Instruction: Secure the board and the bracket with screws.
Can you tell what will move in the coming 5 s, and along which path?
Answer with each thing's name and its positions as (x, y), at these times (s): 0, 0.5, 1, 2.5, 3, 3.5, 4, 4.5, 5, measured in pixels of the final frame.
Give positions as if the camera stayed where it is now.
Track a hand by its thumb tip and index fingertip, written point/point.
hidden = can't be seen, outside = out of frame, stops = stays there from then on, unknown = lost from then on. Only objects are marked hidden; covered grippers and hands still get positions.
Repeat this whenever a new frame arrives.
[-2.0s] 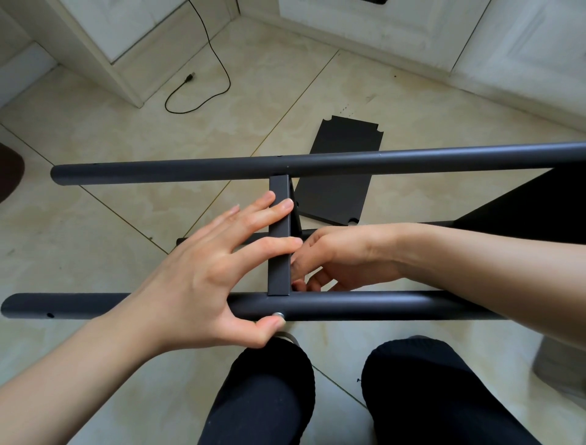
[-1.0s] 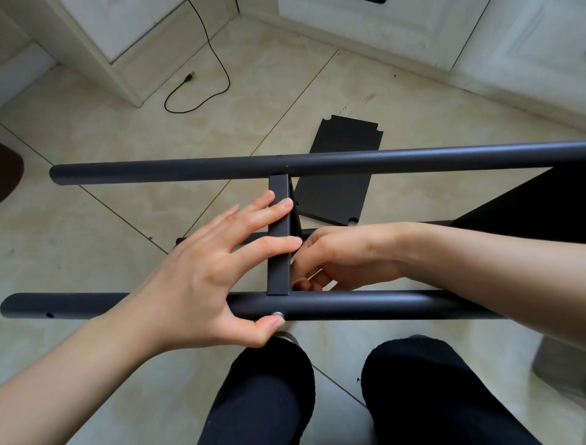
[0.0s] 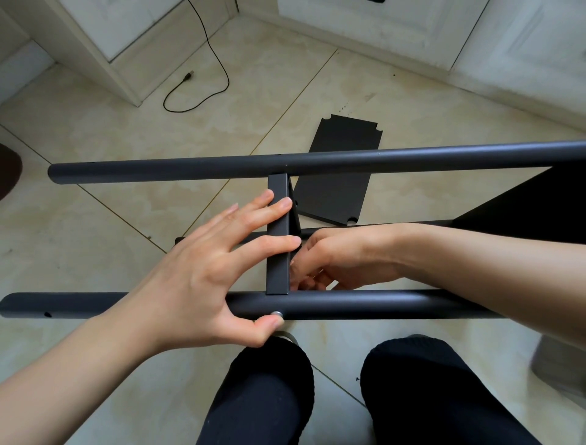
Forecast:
black four-post shelf rack: (279, 234) (279, 234) (279, 234) (279, 235) (280, 234) (282, 264) (284, 276) (284, 279) (288, 272)
left hand: (278, 314)/(295, 240) (279, 315)/(295, 239) (279, 315)/(296, 240) (281, 315)/(297, 241) (279, 314)/(294, 242) (282, 318)/(297, 235) (213, 318)/(218, 312) (202, 315)/(208, 333) (226, 277)/(227, 279)
right hand: (286, 284)/(297, 294) (289, 286)/(296, 291) (282, 283)/(300, 293) (283, 282)/(295, 292) (288, 283)/(300, 289) (310, 293)/(294, 295) (336, 294)/(314, 279) (337, 301)/(315, 286) (350, 287)/(313, 280)

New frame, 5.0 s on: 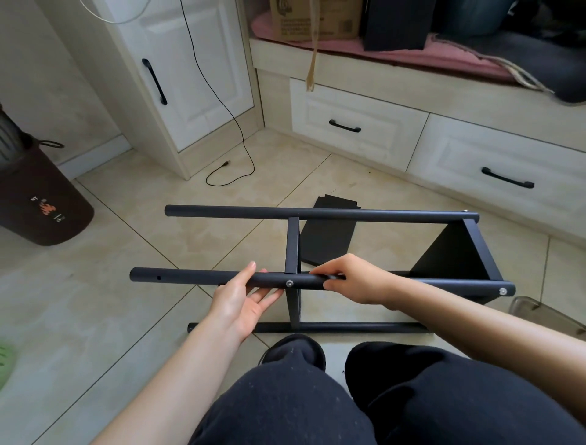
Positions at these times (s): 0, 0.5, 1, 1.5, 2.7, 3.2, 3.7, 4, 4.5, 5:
black four-post shelf rack: (294, 270) (312, 243) (356, 212) (391, 164) (511, 185) (497, 197) (482, 203) (478, 200) (477, 198) (472, 196)
left hand: (261, 268)/(259, 272) (279, 229)/(267, 220) (345, 152)/(326, 141) (391, 117)/(363, 88) (472, 167)/(474, 134) (432, 193)/(432, 155) (408, 216)/(396, 212) (457, 267)/(470, 253) (415, 247)/(474, 215) (412, 248)/(471, 215)
right hand: (328, 280)/(308, 277) (351, 251)/(332, 240) (404, 211)/(394, 192) (404, 212)/(401, 194) outside (559, 241)/(555, 227) (550, 243)/(554, 224) (558, 238)/(555, 224) (564, 233)/(565, 200) (559, 232)/(555, 206)

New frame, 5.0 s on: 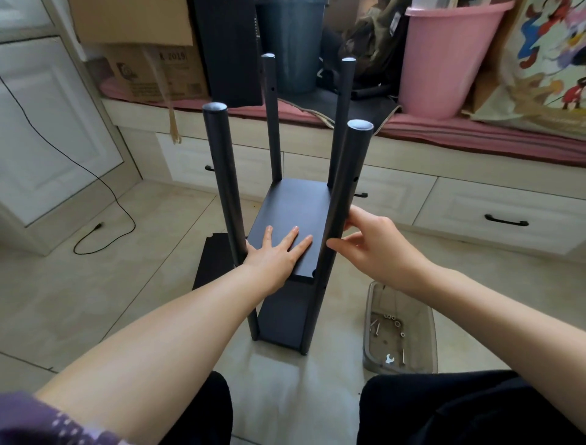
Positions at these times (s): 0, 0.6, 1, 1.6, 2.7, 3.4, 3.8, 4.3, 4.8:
black four-post shelf rack: (291, 222) (291, 224) (291, 224) (301, 216) (298, 219) (303, 218) stops
long silver screw: (377, 328) (377, 328) (377, 328) (377, 328) (377, 328) (377, 328) (377, 328) (366, 325) (368, 317)
left hand: (271, 271)/(306, 233) (287, 287)/(304, 234) (325, 295)/(310, 239) (331, 276)/(319, 233) (331, 279)/(314, 243) (329, 275)/(313, 243) stops
right hand: (331, 239)/(326, 222) (326, 235)/(327, 219) (325, 236)/(329, 202) (336, 223)/(340, 215) (390, 342)/(387, 339) (378, 334)/(386, 342) (375, 333)/(375, 339) (368, 331)/(368, 335) (366, 337)/(364, 337)

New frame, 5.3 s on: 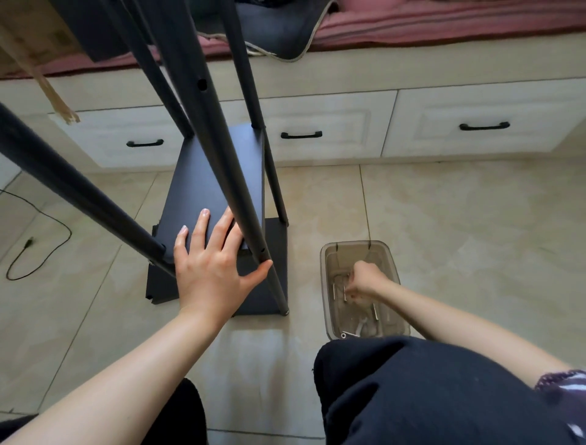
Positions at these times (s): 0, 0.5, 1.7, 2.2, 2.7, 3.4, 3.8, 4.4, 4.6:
black four-post shelf rack: (212, 188) (202, 188) (199, 196) (197, 195) (204, 193) stops
long silver screw: (325, 276) (311, 268) (256, 266) (256, 262) stops
left hand: (265, 257)/(240, 220) (255, 260)/(243, 206) (232, 255)/(229, 272) (242, 240)/(247, 249) (246, 240)/(237, 238) (249, 240)/(241, 237) stops
right hand: (348, 293)/(353, 292) (325, 271)/(325, 261) (274, 267)/(279, 276) (273, 258)/(276, 267) (264, 257)/(270, 267) (265, 249)/(269, 259) (264, 270)/(271, 263) (268, 263)/(273, 258) (270, 261)/(273, 258)

